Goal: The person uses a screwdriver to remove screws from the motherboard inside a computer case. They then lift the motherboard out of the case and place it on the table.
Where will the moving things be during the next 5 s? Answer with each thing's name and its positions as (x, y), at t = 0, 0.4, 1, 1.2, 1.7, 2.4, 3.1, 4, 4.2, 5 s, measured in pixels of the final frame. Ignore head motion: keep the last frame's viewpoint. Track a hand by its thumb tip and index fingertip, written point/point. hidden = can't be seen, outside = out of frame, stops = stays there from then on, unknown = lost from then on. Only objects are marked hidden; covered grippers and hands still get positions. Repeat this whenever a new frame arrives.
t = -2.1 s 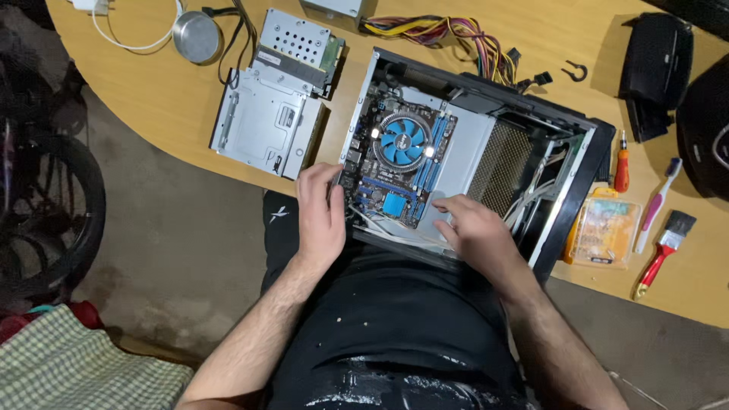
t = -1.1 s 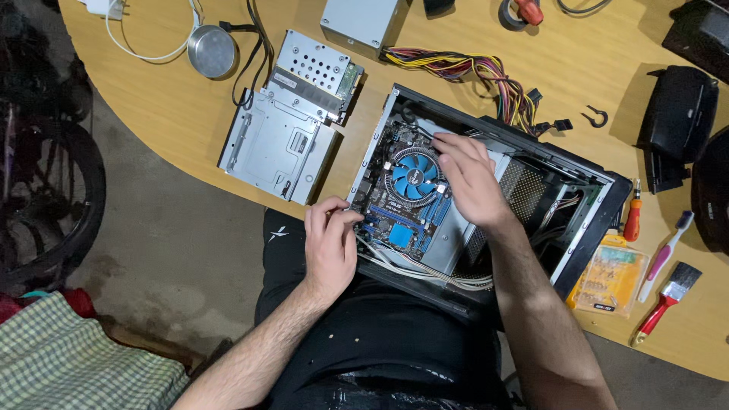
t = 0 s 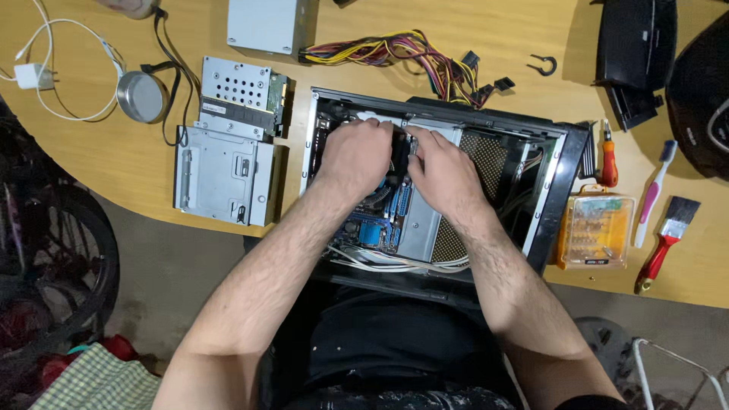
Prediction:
left hand: (379, 145)/(383, 140) (394, 135)/(397, 138) (381, 130)/(381, 132) (382, 137)/(380, 139) (384, 141)/(380, 143) (387, 139)/(380, 144) (393, 138)/(384, 139) (395, 261)/(403, 253) (389, 259)/(394, 252) (350, 256)/(346, 231)
right hand: (415, 159)/(408, 129) (429, 166)/(419, 140) (416, 165)/(415, 139) (412, 165)/(411, 136) (407, 171)/(412, 143) (409, 172)/(414, 142) (409, 173)/(414, 143) (386, 224)/(379, 224) (377, 226)/(361, 219) (371, 254)/(368, 255)

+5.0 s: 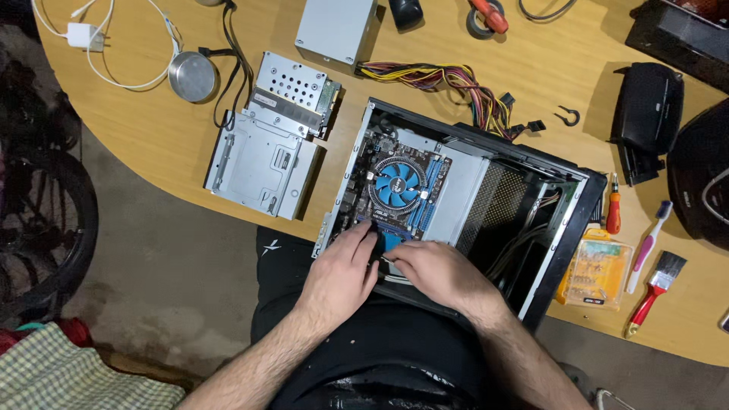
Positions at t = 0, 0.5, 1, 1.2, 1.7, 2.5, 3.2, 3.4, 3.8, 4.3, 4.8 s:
left hand: (375, 259)/(375, 234) (383, 252)/(384, 237) (387, 254)/(393, 244) (376, 249)/(377, 242) (346, 215)/(338, 208) (346, 295)/(336, 306) (372, 303)/(360, 269) (366, 316)/(355, 271) (386, 314)/(371, 266) (387, 300)/(381, 270) (421, 306)/(405, 257)
right hand: (396, 260)/(390, 262) (417, 266)/(413, 266) (415, 260)/(409, 248) (415, 268)/(408, 254) (437, 264)/(432, 284) (389, 283)/(391, 286) (408, 286)/(403, 288) (409, 291)/(403, 291) (407, 287)/(399, 288) (403, 285)/(403, 283) (418, 256)/(413, 239)

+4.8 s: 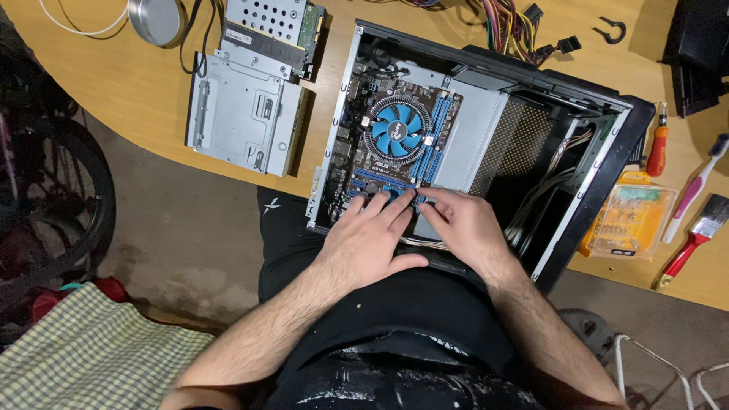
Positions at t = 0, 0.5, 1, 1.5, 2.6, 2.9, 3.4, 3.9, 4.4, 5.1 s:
left hand: (427, 264)/(409, 212) (429, 259)/(407, 211) (427, 255)/(406, 211) (428, 255)/(407, 210) (428, 254)/(406, 210) (427, 255)/(406, 210) (428, 257)/(406, 212) (402, 236)/(388, 240) (337, 180)/(319, 158) (323, 194)/(331, 183)
right hand: (424, 209)/(418, 192) (436, 208)/(421, 192) (425, 200)/(426, 186) (425, 185)/(422, 182) (448, 132)/(442, 100) (444, 159)/(446, 164) (419, 181)/(421, 182) (434, 210)/(448, 216) (429, 241)/(447, 257) (464, 250)/(465, 247)

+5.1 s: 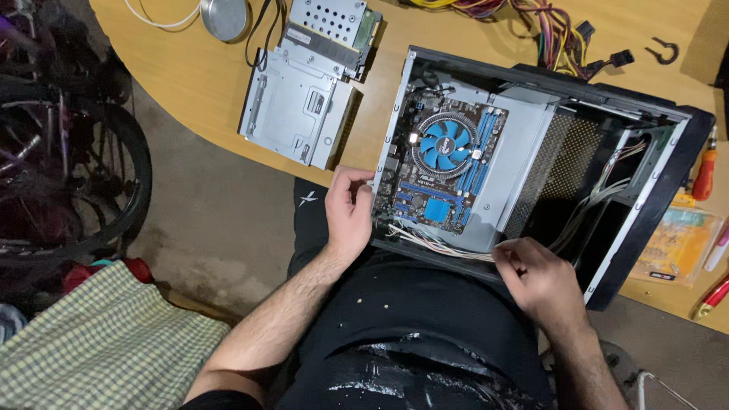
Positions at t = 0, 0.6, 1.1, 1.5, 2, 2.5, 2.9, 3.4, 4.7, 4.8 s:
orange-handled small screwdriver: (705, 171) (705, 171) (705, 171) (714, 162) outside (573, 262) (533, 253) (506, 213) (489, 208) (490, 208)
left hand: (363, 188)/(372, 178) (361, 182)/(361, 170) (454, 245)/(447, 237) (474, 240)/(445, 240) (505, 258)/(471, 255) (464, 268)/(430, 263) (451, 264)/(435, 248) (465, 280)/(452, 227) (472, 277)/(455, 222) (471, 276)/(455, 221)
right hand: (498, 256)/(499, 254) (604, 298)/(601, 316) (676, 224)/(673, 220) (702, 183)/(718, 176) outside (582, 263)/(589, 248) (526, 251)/(532, 244) (497, 216)/(503, 202) (494, 213)/(491, 209) (485, 211)/(497, 202)

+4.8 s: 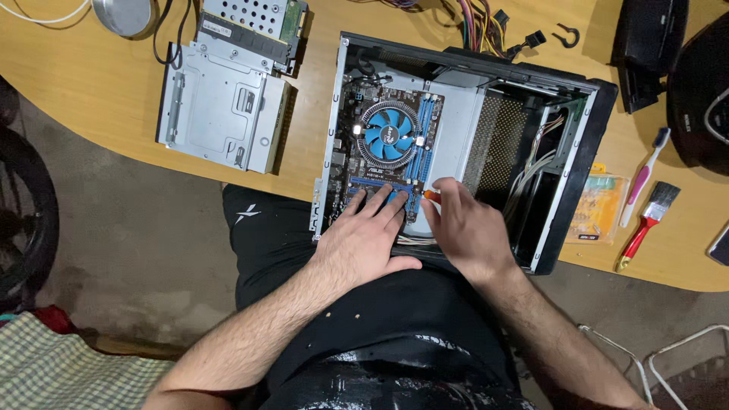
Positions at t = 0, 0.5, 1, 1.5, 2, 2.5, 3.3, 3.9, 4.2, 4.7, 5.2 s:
orange-handled small screwdriver: (432, 196) (421, 192) (423, 193) (423, 192) (425, 194) (419, 193) (442, 195) (470, 209) (469, 209) stops
left hand: (423, 265)/(401, 213) (423, 266)/(398, 214) (424, 266)/(396, 217) (423, 264)/(395, 218) (422, 264)/(396, 217) (424, 266)/(396, 217) (422, 264)/(396, 218) (431, 219)/(423, 197) (430, 213)/(425, 197) (431, 214)/(424, 202) (419, 210)/(419, 206)
right hand: (427, 199)/(437, 190) (424, 200)/(431, 200) (425, 199)/(438, 199) (422, 203)/(432, 199) (428, 200)/(438, 196) (423, 199)/(424, 196) (448, 205)/(437, 189) (465, 212)/(466, 205) (463, 213)/(463, 204) stops

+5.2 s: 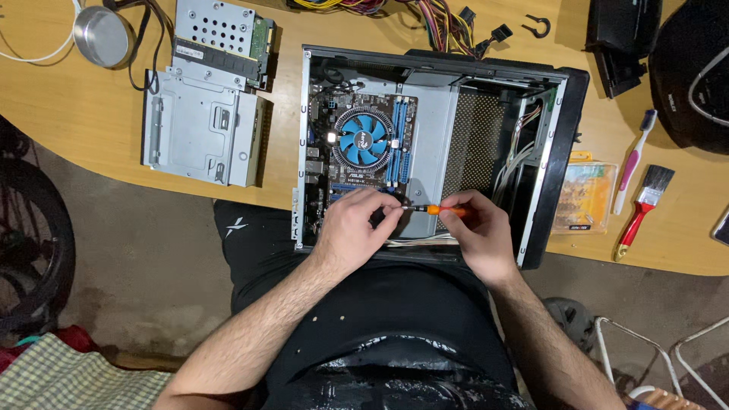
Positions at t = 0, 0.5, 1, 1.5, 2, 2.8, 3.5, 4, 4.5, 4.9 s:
orange-handled small screwdriver: (443, 210) (469, 192) (444, 160) (431, 197) (430, 199) (431, 213) (431, 228) (409, 219) (382, 228) (382, 244)
round metal tin: (104, 36) (104, 36) (104, 36) (104, 36) (104, 36) (104, 36) (104, 36) (104, 36) (121, 54) (192, 134)
left hand: (397, 211)/(397, 208) (397, 217)/(393, 205) (397, 217)/(392, 207) (401, 213)/(403, 200) (398, 210)/(399, 214) (402, 219)/(404, 221) (405, 243)/(395, 242) (159, 135)/(187, 162) (136, 84)/(137, 81) (207, 173)/(194, 171)
right hand: (441, 213)/(443, 204) (460, 195)/(466, 185) (430, 170)/(443, 167) (406, 208)/(407, 208) (402, 210)/(405, 211) (406, 222)/(406, 219) (405, 236)/(401, 233) (383, 230)/(383, 230) (353, 241)/(359, 244) (357, 251)/(356, 249)

